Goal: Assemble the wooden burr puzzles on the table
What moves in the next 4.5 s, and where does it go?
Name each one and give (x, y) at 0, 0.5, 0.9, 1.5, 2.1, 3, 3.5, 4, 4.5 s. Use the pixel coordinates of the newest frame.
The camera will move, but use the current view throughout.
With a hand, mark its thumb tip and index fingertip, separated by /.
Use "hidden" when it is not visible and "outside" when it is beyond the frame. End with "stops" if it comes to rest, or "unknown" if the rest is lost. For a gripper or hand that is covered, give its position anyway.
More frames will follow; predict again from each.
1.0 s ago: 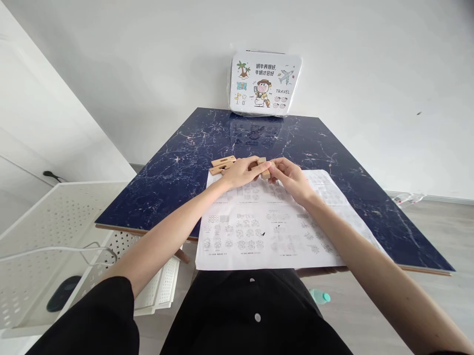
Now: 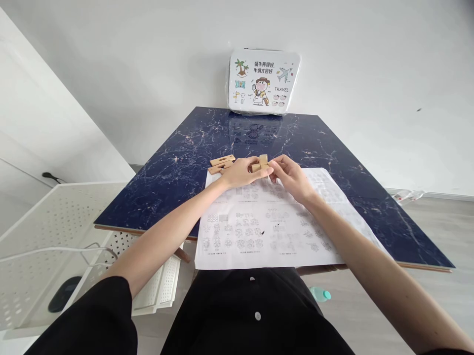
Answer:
notched wooden puzzle bar: (257, 168) (265, 169) (264, 172) (263, 176) hidden hidden (260, 168) (257, 169) hidden
notched wooden puzzle bar: (256, 166) (256, 165) hidden hidden (269, 162) (270, 162) (270, 163) (267, 166) (264, 168)
left hand: (272, 171)/(266, 171) (273, 173)/(267, 162) (272, 178)/(267, 166) (274, 170)/(252, 181) (275, 170)/(263, 174) (268, 154)/(275, 157) (265, 150)/(272, 157) (265, 153)/(266, 147) (272, 157)/(272, 158)
right hand: (270, 162)/(272, 170) (270, 161)/(269, 165) (268, 164)/(269, 169) (267, 166)/(265, 167) (269, 165)/(268, 165) (269, 165)/(270, 164) (268, 168)/(269, 164) (265, 172)/(270, 168) (260, 172)/(270, 166)

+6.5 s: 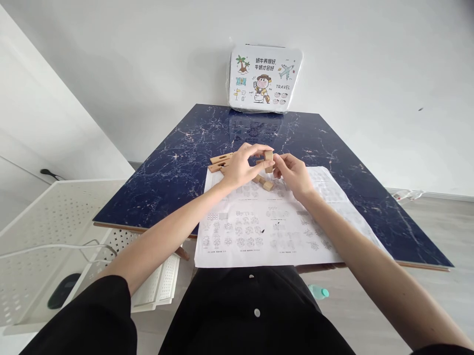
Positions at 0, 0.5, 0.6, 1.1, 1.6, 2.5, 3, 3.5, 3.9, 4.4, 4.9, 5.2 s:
notched wooden puzzle bar: (268, 158) (277, 176) (279, 169) (259, 170) hidden hidden hidden hidden hidden hidden hidden hidden
notched wooden puzzle bar: (270, 168) (280, 154) (281, 157) hidden hidden hidden hidden hidden hidden hidden hidden hidden
left hand: (274, 161)/(273, 152) (279, 178)/(281, 171) (279, 173)/(280, 166) (258, 162)/(260, 155) (267, 162)/(269, 164) (274, 170)/(275, 170) (274, 170)/(275, 170) (274, 170)/(276, 170) (274, 170)/(275, 170) (275, 170)/(275, 169) (274, 168)/(270, 169) (258, 158)/(256, 160)
right hand: (273, 154)/(274, 165) (291, 143)/(288, 163) (290, 145)/(290, 162) (265, 166)/(264, 164) (269, 174)/(261, 173) (268, 175)/(267, 183) (268, 175)/(266, 183) (267, 175)/(265, 182) (268, 175)/(266, 182) (269, 175)/(266, 181) (269, 174)/(268, 180) (270, 175)/(266, 171)

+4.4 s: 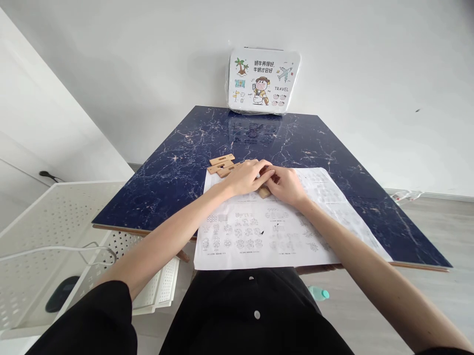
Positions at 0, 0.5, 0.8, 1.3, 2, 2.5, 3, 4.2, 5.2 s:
notched wooden puzzle bar: (264, 192) (264, 192) (264, 192) (257, 185) (264, 177) (282, 167) (268, 159) (276, 158) (279, 155)
notched wooden puzzle bar: hidden hidden hidden hidden (255, 170) (261, 153) (263, 164) (258, 163) (259, 161)
left hand: (274, 172)/(274, 171) (273, 169)/(269, 171) (257, 159)/(255, 161) (254, 163)/(250, 169) (258, 172)/(253, 170) (262, 152)/(263, 155) (269, 159)/(267, 167) (266, 156)/(264, 159) (270, 157)/(268, 164)
right hand: (268, 177)/(266, 183) (269, 176)/(268, 181) (269, 177)/(265, 172) (253, 185)/(256, 181) (262, 181)/(263, 181) (277, 155)/(274, 161) (273, 156)/(272, 166) (275, 157)/(278, 163) (276, 155)/(279, 161)

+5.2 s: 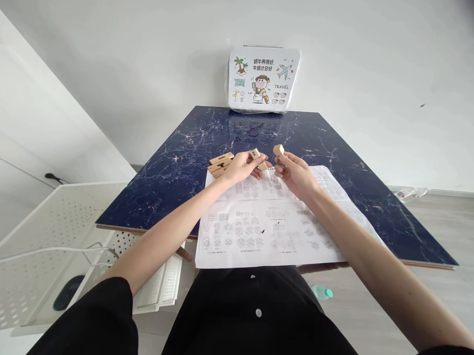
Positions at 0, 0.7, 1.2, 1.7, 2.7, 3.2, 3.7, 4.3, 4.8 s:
notched wooden puzzle bar: (279, 153) (266, 158) (277, 154) (282, 148) (275, 152) (266, 160) (266, 159) stops
notched wooden puzzle bar: (259, 160) (259, 152) (262, 153) (266, 154) (260, 154) (263, 154) (268, 153) (261, 169) (262, 170)
left hand: (270, 155)/(269, 162) (267, 159)/(273, 153) (271, 157)/(269, 163) (272, 154)/(269, 164) (266, 160)/(265, 148) (269, 169)/(270, 153) (271, 163)/(273, 149) (273, 155)/(272, 152) (274, 157)/(273, 153)
right hand: (276, 154)/(279, 159) (268, 163)/(263, 168) (267, 161)/(274, 166) (275, 154)/(278, 156) (272, 158)/(267, 161) (268, 160)/(267, 162) (269, 159)/(274, 162) (269, 157)/(273, 166) (269, 159)/(270, 163)

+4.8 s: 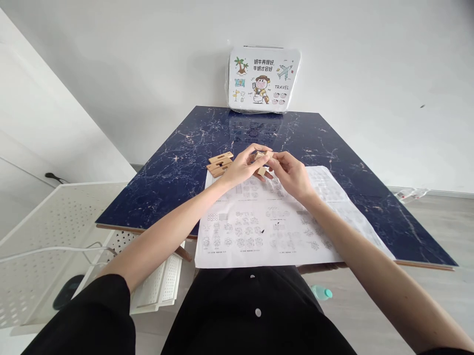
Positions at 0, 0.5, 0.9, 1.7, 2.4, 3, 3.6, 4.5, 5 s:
notched wooden puzzle bar: (265, 156) (265, 157) (284, 153) (272, 153) (270, 154) (270, 154) (270, 152) (274, 151) (266, 158)
notched wooden puzzle bar: hidden hidden hidden hidden (246, 154) (259, 157) (264, 164) (268, 151) (258, 161)
left hand: (274, 157)/(273, 153) (278, 172)/(274, 156) (275, 184)/(274, 163) (261, 175)/(258, 163) (249, 154)/(242, 155) (262, 151)/(266, 152) (271, 169)/(271, 167) (269, 151)/(269, 151) (266, 157)/(275, 158)
right hand: (269, 159)/(269, 164) (272, 156)/(272, 167) (292, 142)/(282, 166) (280, 148)/(284, 165) (279, 150)/(282, 166) (278, 150)/(281, 166) (281, 151)/(271, 160) (282, 147)/(268, 157) (276, 154)/(273, 163)

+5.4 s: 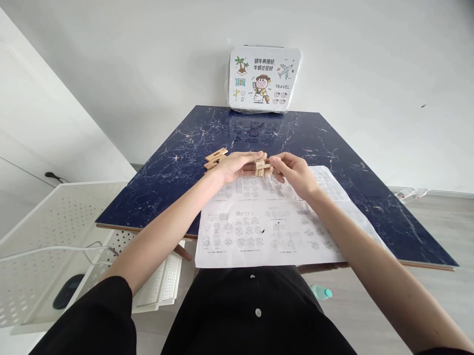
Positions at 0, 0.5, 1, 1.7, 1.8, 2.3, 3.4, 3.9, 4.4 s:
notched wooden puzzle bar: (250, 167) (257, 166) (267, 154) (271, 150) (272, 149) (272, 149) (267, 154) stops
left hand: (265, 153)/(268, 158) (268, 154)/(267, 157) (273, 158)/(272, 153) (276, 156)/(272, 161) (278, 157)/(271, 161) (278, 157)/(274, 155) (278, 156)/(271, 160) (273, 153)/(269, 160) (274, 155)/(273, 157)

